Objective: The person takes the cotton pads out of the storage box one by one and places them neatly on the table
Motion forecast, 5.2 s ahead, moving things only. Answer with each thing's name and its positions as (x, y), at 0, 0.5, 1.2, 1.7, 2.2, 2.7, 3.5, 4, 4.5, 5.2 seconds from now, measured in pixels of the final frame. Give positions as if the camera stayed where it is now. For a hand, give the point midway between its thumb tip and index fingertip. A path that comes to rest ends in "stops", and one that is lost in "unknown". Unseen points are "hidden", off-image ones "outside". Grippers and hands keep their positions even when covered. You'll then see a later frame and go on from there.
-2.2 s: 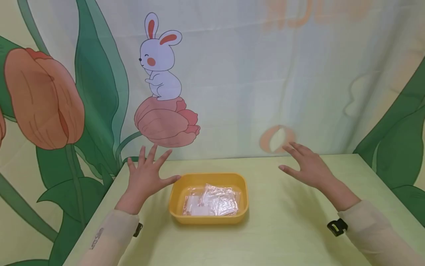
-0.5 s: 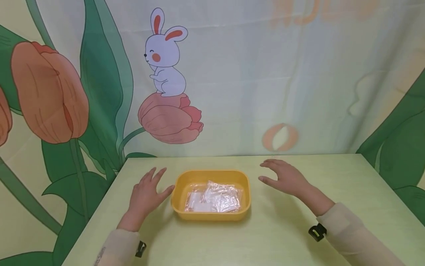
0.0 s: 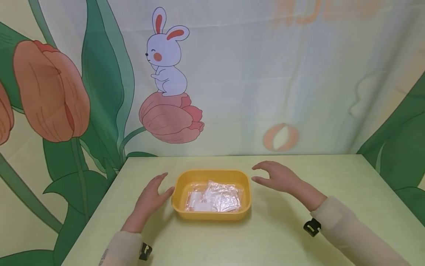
right hand: (244, 169) (236, 171) (224, 170) (216, 171) (212, 176) (208, 179) (209, 186) (208, 188) (208, 188) (206, 183)

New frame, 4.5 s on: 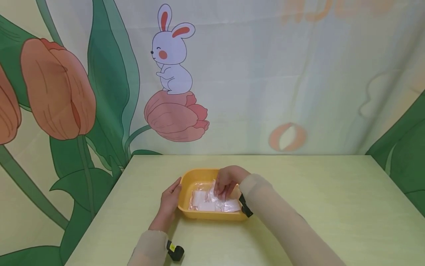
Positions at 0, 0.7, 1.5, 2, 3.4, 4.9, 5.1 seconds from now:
clear zip bag with white cotton pad: (207, 204) (207, 200) (215, 190) (222, 184) (246, 181) (283, 190) (286, 193)
right hand: (212, 187) (211, 183) (216, 173) (224, 168) (249, 167) (283, 182) (285, 185)

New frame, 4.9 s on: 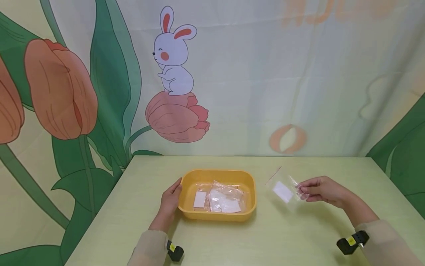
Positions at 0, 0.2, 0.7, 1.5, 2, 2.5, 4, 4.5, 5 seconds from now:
clear zip bag with white cotton pad: (284, 191) (286, 194) (294, 199) stops
right hand: (283, 183) (285, 186) (291, 189) (298, 192) (297, 195) (298, 196) (301, 184) (293, 172) (281, 163)

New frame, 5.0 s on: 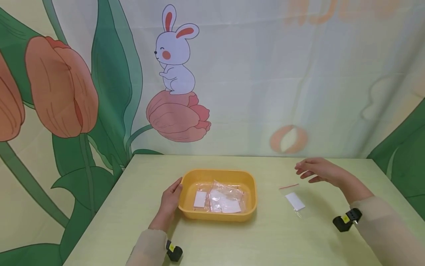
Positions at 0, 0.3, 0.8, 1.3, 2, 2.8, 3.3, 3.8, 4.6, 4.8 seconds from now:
right hand: (282, 164) (274, 161) (260, 156) (246, 156) (226, 163) (218, 170) (218, 175) (220, 180) (223, 188) (222, 187)

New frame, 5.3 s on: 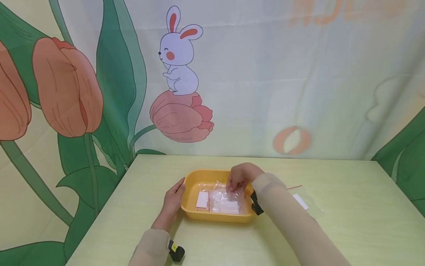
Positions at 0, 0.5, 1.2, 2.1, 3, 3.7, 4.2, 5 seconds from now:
clear zip bag with white cotton pad: (228, 204) (227, 200) (227, 196) (228, 191) (252, 193) (282, 195) (294, 199) (311, 202)
right hand: (223, 185) (222, 181) (222, 176) (225, 171) (250, 175) (277, 180) (287, 185) (304, 187)

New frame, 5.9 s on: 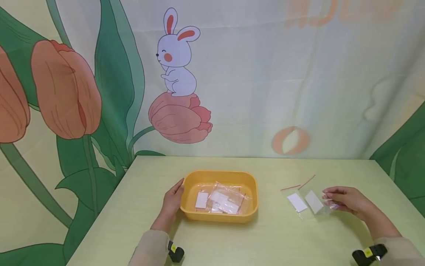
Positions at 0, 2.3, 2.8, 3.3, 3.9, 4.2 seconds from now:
right hand: (307, 188) (314, 195) (315, 190) unknown

